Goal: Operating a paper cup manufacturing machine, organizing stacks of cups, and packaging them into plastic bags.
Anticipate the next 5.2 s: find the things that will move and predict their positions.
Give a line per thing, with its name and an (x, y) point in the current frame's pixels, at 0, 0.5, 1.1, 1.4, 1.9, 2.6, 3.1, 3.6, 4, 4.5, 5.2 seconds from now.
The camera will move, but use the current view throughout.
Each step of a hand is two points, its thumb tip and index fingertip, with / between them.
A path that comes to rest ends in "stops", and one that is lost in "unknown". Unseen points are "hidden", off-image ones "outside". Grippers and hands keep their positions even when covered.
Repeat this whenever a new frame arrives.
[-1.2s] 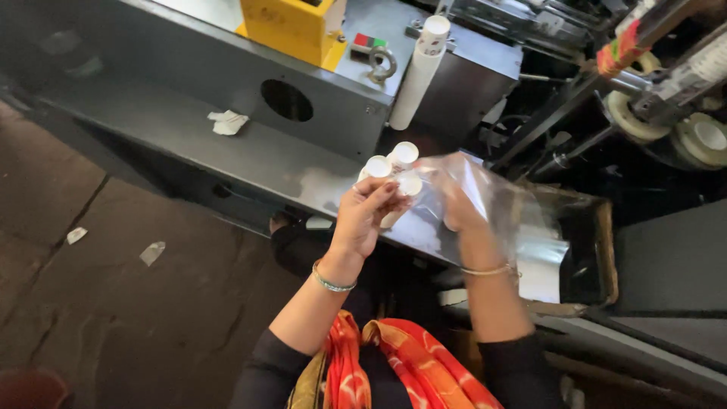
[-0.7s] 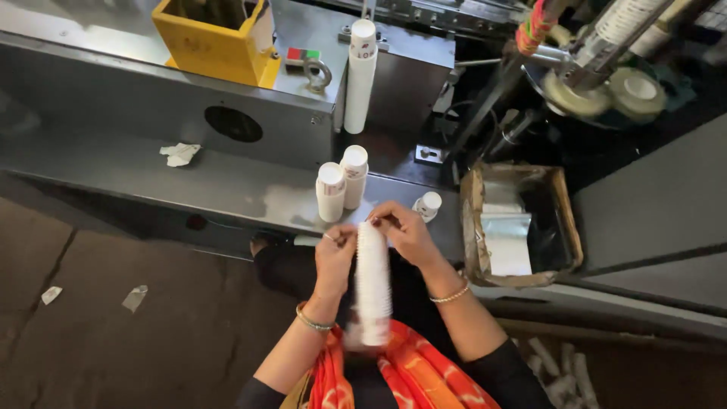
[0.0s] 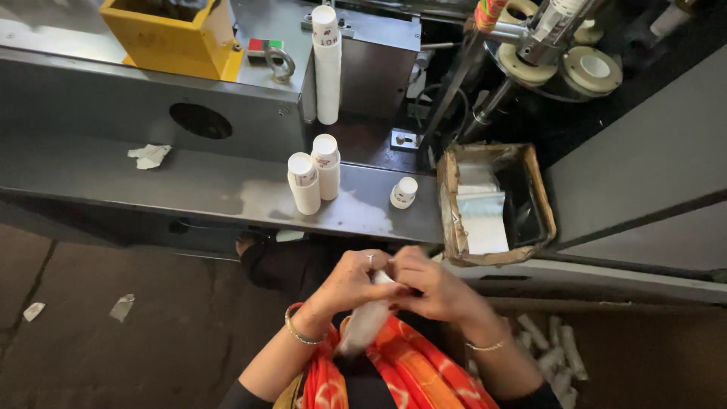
stack of white paper cups: (327, 167) (327, 167) (327, 167) (327, 167) (327, 167) (327, 167) (343, 214) (341, 216) (341, 216) (341, 216) (358, 282)
clear plastic bag: hidden hidden (467, 222) (430, 274) (417, 264) (371, 280) (357, 324) (382, 309) (383, 326) (412, 301) (365, 289)
left hand: (400, 286)/(392, 272) (380, 245)/(381, 248) (375, 242)/(374, 241) (412, 273)/(417, 265) (394, 250)/(396, 261) (323, 252)/(328, 270) (331, 284)/(332, 289) (359, 290)/(371, 272) (356, 279)/(360, 287) (367, 279)/(366, 279) (331, 255)/(332, 252)
right hand: (395, 308)/(407, 290) (489, 202)/(483, 200) (464, 203)/(466, 200) (438, 253)/(435, 253) (430, 254)/(430, 251) (410, 248)/(392, 255) (346, 237)/(345, 206) (372, 279)/(361, 252) (395, 270)/(386, 279) (373, 246)/(375, 250) (349, 234)/(349, 231)

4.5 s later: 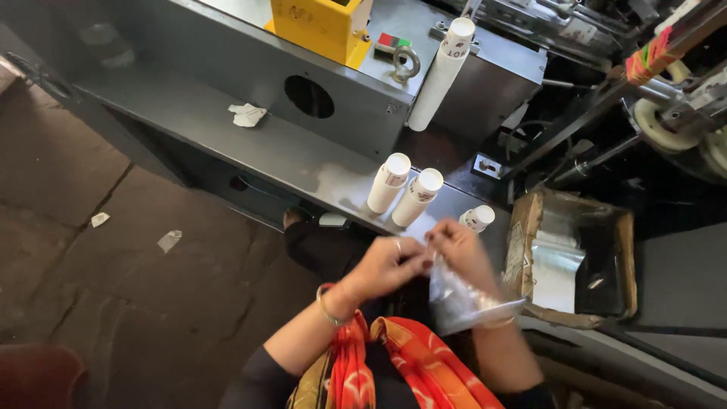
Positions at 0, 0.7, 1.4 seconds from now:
stack of white paper cups: (417, 198) (405, 265) (434, 311)
clear plastic bag: (463, 298) (411, 274) (430, 317)
left hand: (425, 264)/(423, 264) (384, 232)/(386, 230) (461, 283)/(463, 265)
right hand: (434, 233)/(434, 238) (408, 217)/(409, 213) (460, 293)/(473, 282)

